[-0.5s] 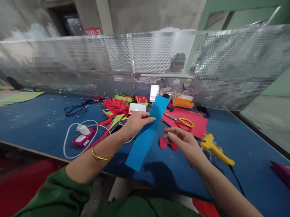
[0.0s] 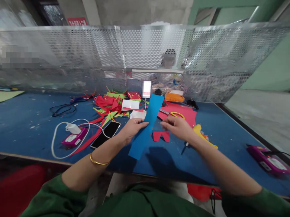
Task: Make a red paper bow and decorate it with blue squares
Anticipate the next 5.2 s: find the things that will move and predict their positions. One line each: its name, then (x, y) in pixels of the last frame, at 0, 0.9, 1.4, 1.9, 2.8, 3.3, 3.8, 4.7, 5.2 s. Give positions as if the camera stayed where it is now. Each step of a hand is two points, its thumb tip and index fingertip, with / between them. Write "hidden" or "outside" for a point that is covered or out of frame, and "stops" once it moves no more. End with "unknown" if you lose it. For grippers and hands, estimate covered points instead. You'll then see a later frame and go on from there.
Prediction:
scissors with red and yellow handles: (173, 115) (176, 109) (173, 141) (161, 151) (163, 158) (170, 153) (174, 146) (177, 127) (178, 119)
long blue paper strip: (147, 127) (140, 126) (137, 123) (141, 131) (142, 141) (124, 141) (118, 113) (119, 116) (119, 116)
left hand: (152, 123)/(150, 125) (144, 123)/(144, 124) (139, 125)/(140, 120) (141, 136)/(140, 125) (143, 143)/(144, 133) (132, 127)/(135, 125) (125, 100)/(124, 97) (148, 148)/(146, 137) (146, 142)/(146, 144)
right hand: (159, 122)/(162, 125) (176, 111)/(177, 109) (170, 155)/(167, 139) (158, 163)/(156, 147) (158, 164)/(155, 155) (165, 159)/(163, 148) (170, 152)/(170, 142) unknown

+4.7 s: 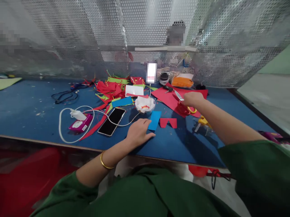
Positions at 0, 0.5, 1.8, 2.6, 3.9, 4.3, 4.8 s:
scissors with red and yellow handles: (185, 113) (186, 104) (186, 104) (186, 104) (183, 102) (197, 96) (169, 116)
short blue paper rectangle: (155, 120) (154, 119) (153, 121) (154, 109) (144, 108) (142, 102) (137, 100)
left hand: (155, 133)/(151, 123) (152, 128)/(151, 130) (155, 129)/(151, 121) (149, 112)/(143, 111) (153, 113)/(151, 113) (152, 107)/(149, 107) (147, 103)/(143, 104)

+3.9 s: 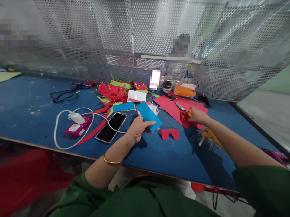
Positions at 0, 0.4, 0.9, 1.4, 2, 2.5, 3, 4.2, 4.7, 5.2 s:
scissors with red and yellow handles: (186, 112) (202, 108) (174, 128) (171, 134) (172, 136) (170, 134) (169, 134) stops
short blue paper rectangle: (149, 116) (147, 111) (142, 108) (143, 108) (144, 107) (143, 108) (143, 108) (145, 109) stops
left hand: (158, 122)/(156, 122) (157, 116)/(154, 115) (152, 111)/(147, 112) (152, 113)/(150, 113) (154, 114)/(150, 113) (153, 115)/(150, 113) (153, 114)/(150, 112) (151, 110)/(150, 114) (152, 111)/(152, 113) (149, 107)/(150, 110)
right hand: (185, 116)/(187, 113) (191, 112)/(194, 106) (167, 137)/(166, 121) (166, 142)/(162, 126) (167, 142)/(162, 128) (165, 139)/(160, 127) (165, 140)/(160, 127) (162, 140)/(160, 129) stops

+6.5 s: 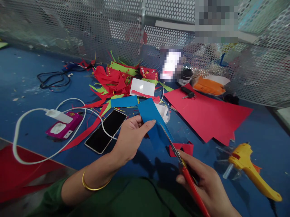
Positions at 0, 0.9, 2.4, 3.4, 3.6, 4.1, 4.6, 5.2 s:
scissors with red and yellow handles: (184, 167) (183, 165) (183, 166) (190, 174) (190, 171) (185, 169) stops
short blue paper rectangle: (155, 123) (159, 128) (159, 133) (150, 123) (152, 124) (157, 132) (156, 130) (162, 137)
left hand: (158, 120)/(157, 124) (162, 124)/(160, 129) (157, 118)/(156, 121) (148, 110)/(145, 114) (150, 112)/(147, 116) (156, 118)/(155, 121) (155, 117)/(154, 121) (160, 123)/(159, 127)
right hand: (174, 174)/(172, 153) (175, 173)/(170, 151) (175, 178)/(171, 153) (186, 191)/(170, 162) (189, 186)/(171, 159) (180, 180)/(169, 158) (177, 180)/(170, 163) (178, 180)/(168, 162)

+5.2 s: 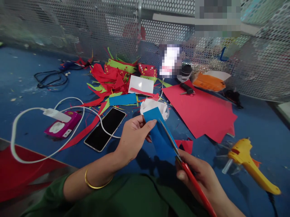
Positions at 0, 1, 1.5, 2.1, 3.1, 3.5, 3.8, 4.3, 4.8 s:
short blue paper rectangle: (160, 134) (159, 133) (159, 136) (162, 140) (162, 140) (164, 141) (164, 142) (164, 141) (165, 145)
left hand: (158, 120)/(157, 124) (155, 114)/(153, 123) (153, 114)/(151, 118) (156, 117)/(155, 121) (157, 118)/(155, 122) (157, 117)/(154, 122) (157, 118)/(155, 122) (158, 119)/(156, 122) (160, 121)/(158, 126)
right hand: (177, 176)/(167, 159) (172, 170)/(165, 153) (172, 177)/(168, 152) (172, 171)/(167, 147) (171, 171)/(166, 147) (173, 175)/(178, 136) (174, 175)/(179, 135) (174, 171)/(177, 137) (174, 171)/(177, 138)

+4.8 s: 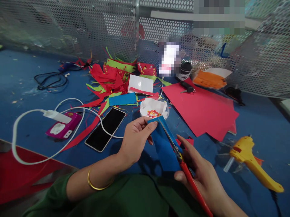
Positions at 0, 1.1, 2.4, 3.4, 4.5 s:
scissors with red and yellow handles: (182, 163) (182, 163) (198, 166) (211, 159) (193, 143)
short blue paper rectangle: (165, 145) (164, 147) (133, 125) stops
narrow blue paper strip: hidden hidden hidden (160, 124) (168, 131)
left hand: (160, 121)/(158, 126) (159, 123)/(159, 126) (125, 92)/(123, 83) (171, 124)/(168, 127) (175, 131)/(172, 134)
right hand: (175, 170)/(177, 137) (178, 164)/(168, 150) (185, 162)/(172, 153) (196, 155)/(190, 152) (175, 148)/(179, 134)

